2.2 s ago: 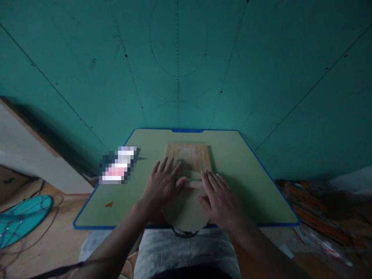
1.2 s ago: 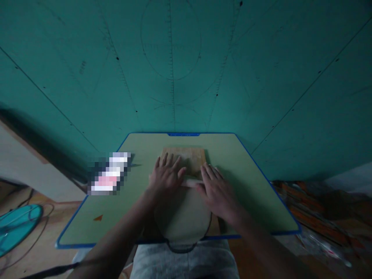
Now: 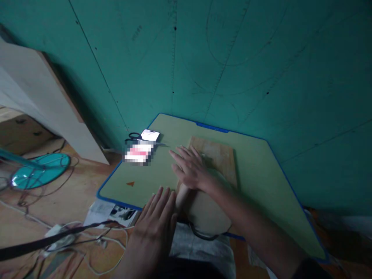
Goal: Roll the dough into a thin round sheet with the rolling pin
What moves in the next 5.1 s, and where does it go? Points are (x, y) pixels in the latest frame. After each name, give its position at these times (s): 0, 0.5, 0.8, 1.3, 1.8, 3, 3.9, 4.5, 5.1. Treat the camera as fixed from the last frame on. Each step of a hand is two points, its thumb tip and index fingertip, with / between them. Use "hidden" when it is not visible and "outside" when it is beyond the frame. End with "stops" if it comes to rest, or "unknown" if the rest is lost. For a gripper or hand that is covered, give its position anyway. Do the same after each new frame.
wooden rolling pin: (182, 197) (222, 222) (212, 225) (182, 201) (201, 220) (257, 192) (245, 194) (271, 192) (264, 191)
round dough sheet: (205, 204) (205, 204) (205, 204) (205, 204) (195, 186) (200, 190) (204, 181) stops
left hand: (172, 214)/(177, 191) (213, 264)/(226, 249) (199, 257)/(219, 239) (175, 217)/(178, 196) (187, 160)/(188, 155) (201, 160)/(202, 162) (199, 165)/(193, 152) (239, 230)/(231, 194) (202, 177)/(196, 161)
right hand: (172, 165)/(170, 152) (227, 208)/(216, 189) (213, 197)/(205, 179) (181, 166)/(179, 154) (202, 227)/(201, 200) (267, 198)/(262, 199) (259, 199)/(242, 200) (286, 194)/(255, 202) (277, 193)/(252, 202)

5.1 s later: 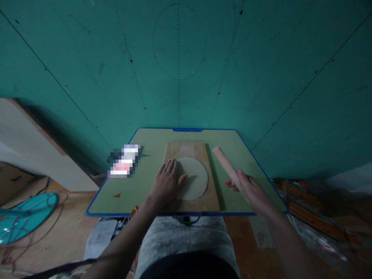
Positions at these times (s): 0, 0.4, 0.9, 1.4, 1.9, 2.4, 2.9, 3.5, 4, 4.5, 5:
wooden rolling pin: (231, 171) (198, 165) (196, 174) (195, 180) (195, 179) (194, 196) (202, 196) (201, 191) (185, 190) (189, 198) (202, 211)
left hand: (184, 175)/(178, 163) (185, 157)/(183, 147) (189, 163)/(188, 156) (188, 180)/(189, 169) (189, 172)/(186, 160) (181, 217)/(186, 197) (195, 229)/(210, 205) (191, 222)/(208, 200) (175, 205)/(180, 186) (178, 189)/(177, 175) (190, 175)/(185, 162)
right hand: (237, 169)/(226, 184) (202, 167)/(207, 173) (210, 167)/(209, 165) (208, 178)/(204, 169) (206, 179)/(205, 167) (210, 179)/(205, 169) (198, 172)/(190, 160) (200, 170)/(190, 161) (187, 165)/(180, 155) (198, 175)/(190, 167) (209, 184)/(208, 185)

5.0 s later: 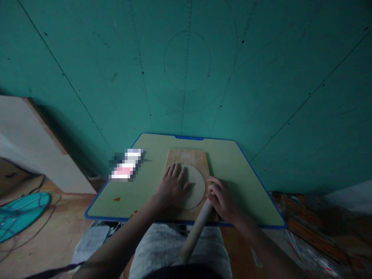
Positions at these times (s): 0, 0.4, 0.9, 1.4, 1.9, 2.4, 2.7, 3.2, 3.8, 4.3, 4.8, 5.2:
wooden rolling pin: (200, 221) (203, 229) (204, 213) (193, 198) (188, 196) (181, 188) (179, 186) (185, 183) (187, 184) (182, 171) (187, 182) (178, 172)
left hand: (190, 183)/(186, 169) (193, 187)/(186, 171) (190, 210)/(195, 190) (181, 218)/(190, 198) (166, 216)/(188, 197) (179, 180)/(174, 171) (170, 172)/(168, 169) (183, 171)/(180, 165) (182, 177)/(179, 172) (178, 154)/(172, 154) (188, 192)/(183, 177) (173, 163)/(170, 164)
right hand: (209, 193)/(208, 194) (218, 196)/(217, 202) (219, 185)/(217, 192) (198, 174)/(192, 165) (199, 176)/(194, 167) (191, 166)/(187, 157) (188, 160)/(185, 155) (195, 171)/(194, 162) (197, 177)/(195, 169) (192, 154)/(189, 151) (196, 168)/(191, 164) (182, 150)/(178, 148)

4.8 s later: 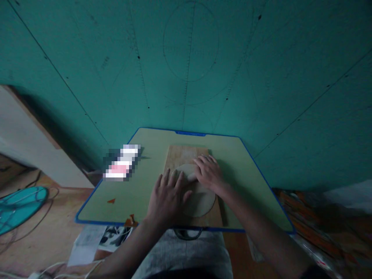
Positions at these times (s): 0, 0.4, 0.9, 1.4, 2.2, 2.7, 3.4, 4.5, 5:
wooden rolling pin: (187, 181) (177, 170) (191, 191) (192, 194) (199, 168) (172, 172) (137, 171) (193, 179) (195, 184)
left hand: (189, 192)/(183, 176) (173, 161)/(169, 161) (203, 224)/(207, 200) (186, 209)/(188, 191) (203, 159)/(202, 155) (164, 180)/(162, 178) (142, 182)/(142, 182) (198, 166)/(196, 157) (194, 173)/(189, 162)
right hand: (197, 166)/(192, 161) (182, 146)/(178, 144) (210, 179)/(204, 170) (213, 208)/(209, 192) (214, 164)/(212, 161) (219, 179)/(212, 171) (194, 174)/(193, 164) (210, 171)/(209, 167) (210, 180)/(206, 172)

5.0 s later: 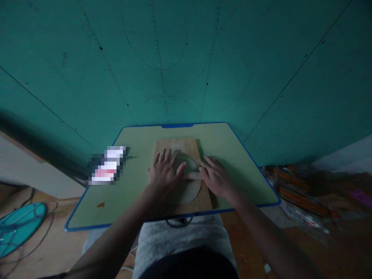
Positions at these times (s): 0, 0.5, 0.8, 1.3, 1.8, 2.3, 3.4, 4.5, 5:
wooden rolling pin: (186, 175) (181, 188) (179, 179) (179, 205) (166, 202) (167, 199) (161, 178) (185, 176) (189, 185)
left hand: (183, 165)/(178, 156) (176, 196)/(174, 176) (168, 170)/(166, 160) (165, 229)/(174, 206) (167, 244)/(178, 225) (164, 237)/(174, 220) (154, 173)/(148, 168) (186, 166)/(181, 157) (188, 180)/(180, 166)
right hand: (199, 169)/(195, 163) (199, 190)/(196, 174) (195, 176)/(193, 165) (192, 187)/(187, 172) (149, 173)/(143, 168) (154, 173)/(148, 170) (168, 160)/(167, 152) (201, 162)/(200, 161) (204, 176)/(208, 178)

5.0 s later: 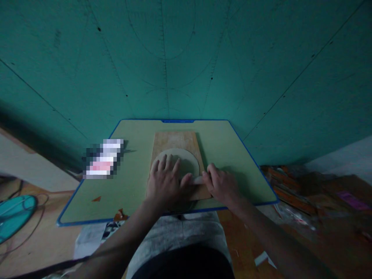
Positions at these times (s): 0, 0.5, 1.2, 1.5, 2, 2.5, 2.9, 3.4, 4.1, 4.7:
wooden rolling pin: (188, 181) (188, 172) (188, 171) (189, 183) (190, 187) (188, 172) (190, 162) (186, 188) (184, 177) (179, 185)
left hand: (188, 176)/(180, 162) (188, 164)/(185, 157) (187, 161)/(182, 153) (185, 175)/(178, 162) (182, 195)/(179, 178) (186, 160)/(181, 151) (187, 138)/(182, 139) (173, 187)/(172, 172) (175, 158)/(177, 150) (173, 171)/(170, 154)
right hand: (204, 173)/(207, 175) (205, 160)/(205, 165) (204, 168)/(204, 169) (205, 174)/(207, 179) (205, 183)/(207, 185) (203, 166)/(202, 162) (209, 150)/(208, 145) (200, 199)/(200, 181) (193, 189)/(190, 171) (186, 205)/(183, 181)

